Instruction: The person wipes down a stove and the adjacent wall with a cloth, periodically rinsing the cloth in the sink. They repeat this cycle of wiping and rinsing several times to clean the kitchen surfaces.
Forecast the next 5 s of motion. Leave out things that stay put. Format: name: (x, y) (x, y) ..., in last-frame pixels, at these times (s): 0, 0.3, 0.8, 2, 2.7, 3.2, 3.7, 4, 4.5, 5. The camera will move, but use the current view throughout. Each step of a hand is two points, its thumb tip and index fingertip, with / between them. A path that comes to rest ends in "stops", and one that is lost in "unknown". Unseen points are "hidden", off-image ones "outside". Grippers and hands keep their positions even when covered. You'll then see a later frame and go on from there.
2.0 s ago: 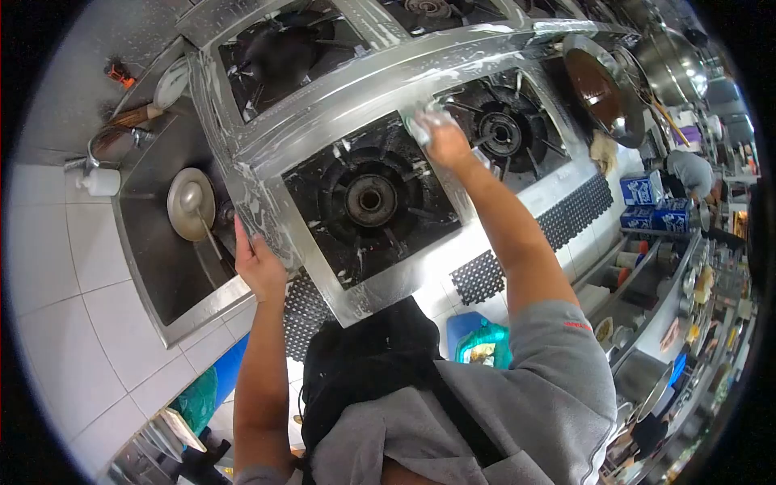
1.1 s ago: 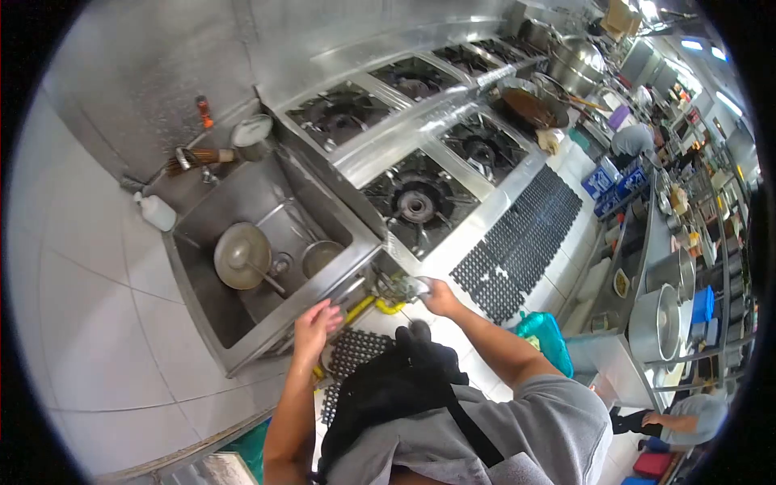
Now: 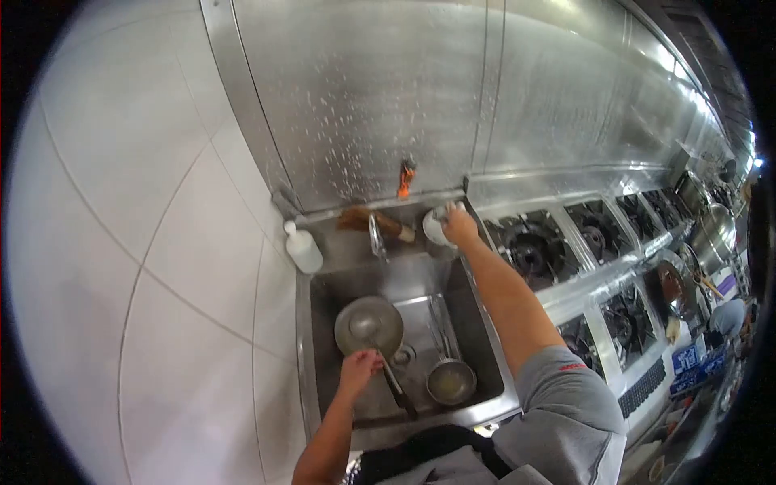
green soapy sponge: (441, 218) (441, 217) (427, 86) (583, 89) (576, 140) (572, 145) (466, 161) (453, 149) (447, 228) (447, 228)
left hand: (372, 352)/(377, 355) (333, 341)/(330, 339) (327, 345)/(320, 330) (337, 367)/(331, 368) (436, 178)/(426, 154) (367, 56)/(367, 30) (403, 77)/(405, 41) (432, 190)/(432, 157) (358, 275)/(362, 281) (364, 244)/(377, 236)
right hand: (445, 223)/(449, 206) (445, 220)/(452, 210) (421, 104)/(429, 76) (581, 81)/(590, 80) (570, 135)/(583, 138) (560, 146)/(567, 142) (450, 164)/(477, 160) (451, 151)/(472, 146) (417, 244)/(423, 220) (387, 266)/(392, 262)

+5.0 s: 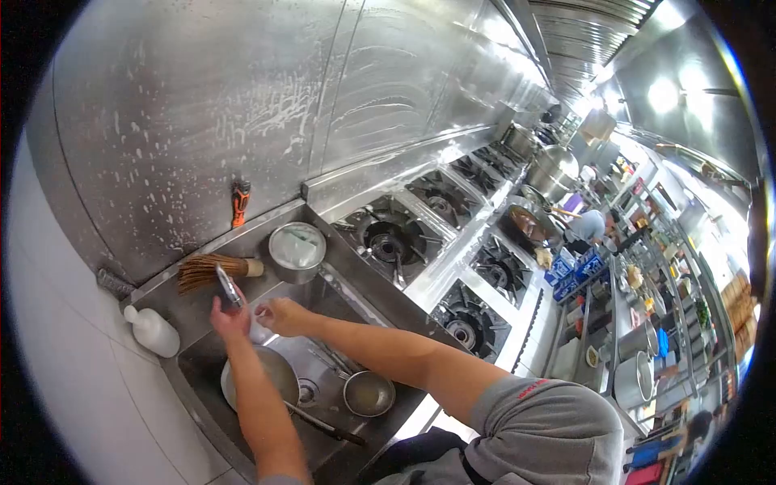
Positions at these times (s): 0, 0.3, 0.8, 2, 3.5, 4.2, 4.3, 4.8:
left hand: (215, 298)/(225, 283) (198, 303)/(215, 282) (228, 316)/(246, 304) (240, 303)/(253, 302) (240, 292)/(231, 287) (334, 445)/(324, 442) (369, 452)/(357, 448) (417, 467)/(383, 461)
right hand: (259, 319)/(259, 311) (245, 326)/(249, 323) (229, 304)/(237, 303) (251, 321)/(250, 318) (440, 440)/(433, 432) (516, 483)/outside (518, 484)/outside outside

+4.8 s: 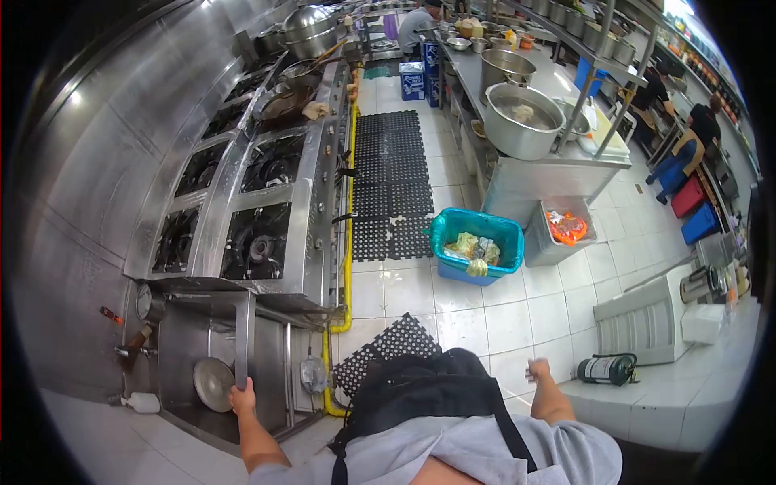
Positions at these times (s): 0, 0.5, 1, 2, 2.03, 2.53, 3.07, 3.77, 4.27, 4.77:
beige cloth: (315, 109) (315, 109) (315, 109) (307, 130) (305, 136) (294, 253) (433, 367) (542, 320) (622, 353) (575, 434)
left hand: (250, 379)/(234, 386) (251, 371)/(232, 382) (251, 366)/(236, 382) (344, 259)/(347, 262) (333, 244)/(335, 248) (294, 257)/(300, 261) (457, 368)/(460, 394) (568, 308)/(569, 310) (643, 277)/(644, 278) (649, 391)/(643, 403)
right hand: (525, 362)/(526, 365) (482, 330)/(485, 334) (432, 231)/(440, 237) (318, 114)/(317, 111) (316, 118)/(314, 114) (290, 223)/(283, 219) (433, 378)/(430, 372) (554, 333)/(545, 335) (600, 439)/(604, 429) outside

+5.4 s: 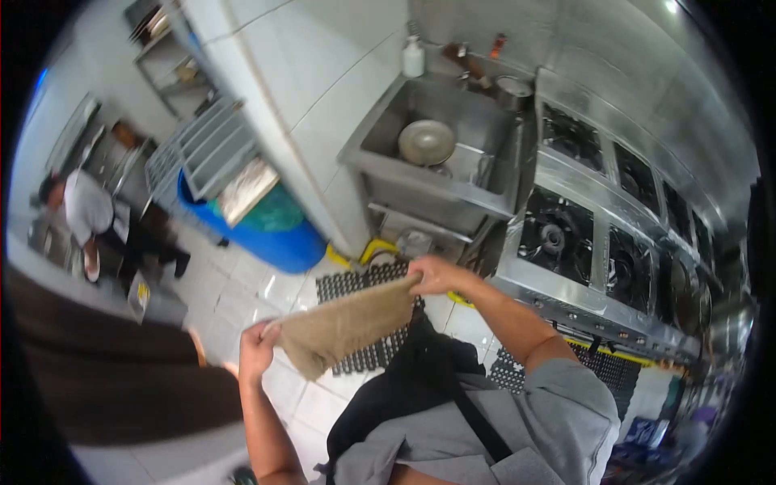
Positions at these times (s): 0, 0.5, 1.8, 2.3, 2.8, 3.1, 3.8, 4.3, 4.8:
beige cloth: (346, 325) (425, 207) outside outside outside outside outside outside (581, 18)
left hand: (275, 327)/(278, 327) (407, 206)/(412, 213) (396, 105)/(395, 95) (397, 103)/(395, 95) (397, 102)/(394, 95) (396, 108)/(394, 101) (399, 113)/(396, 106) stops
right hand: (412, 285)/(414, 279) (415, 223)/(415, 227) outside outside outside outside outside outside (567, 10)/(581, 17)

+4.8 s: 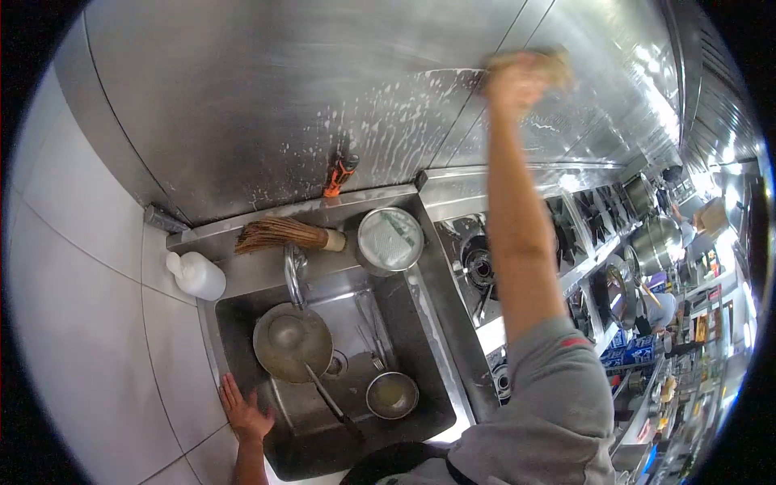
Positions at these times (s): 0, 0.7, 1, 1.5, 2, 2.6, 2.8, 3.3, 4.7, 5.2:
beige cloth: (531, 70) (386, 172) (381, 59) (415, 158) (270, 173) (143, 136) (201, 210) (436, 96) outside (604, 483)
left hand: (269, 409)/(254, 391) (265, 406)/(253, 391) (264, 406)/(250, 391) (264, 405)/(249, 390) (261, 406)/(247, 390) (257, 407)/(244, 392) (257, 407)/(243, 392) (259, 410)/(244, 396) outside outside/(608, 479)
right hand: (500, 50)/(526, 61) (400, 179)/(381, 166) (386, 102)/(368, 72) (419, 164)/(401, 153) (296, 178)/(266, 164) (148, 142)/(141, 119) (221, 217)/(197, 219) (473, 132)/(438, 112) outside (607, 482)/(609, 474)

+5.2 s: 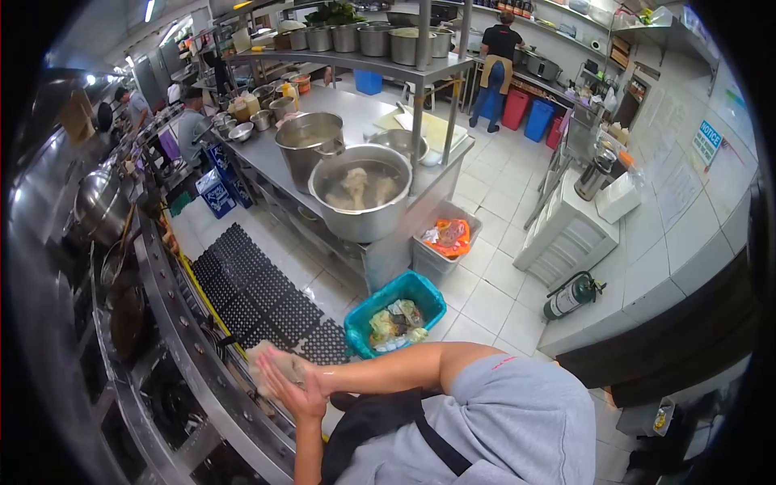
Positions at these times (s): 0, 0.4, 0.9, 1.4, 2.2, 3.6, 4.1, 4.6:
beige cloth: (274, 366) (176, 337) (131, 277) hidden hidden hidden hidden hidden
left hand: (311, 373)/(265, 355) (208, 357)/(195, 358) (126, 365)/(117, 373) outside outside unknown
right hand: (276, 346)/(255, 366) (171, 314)/(166, 326) (126, 252)/(120, 277) unknown

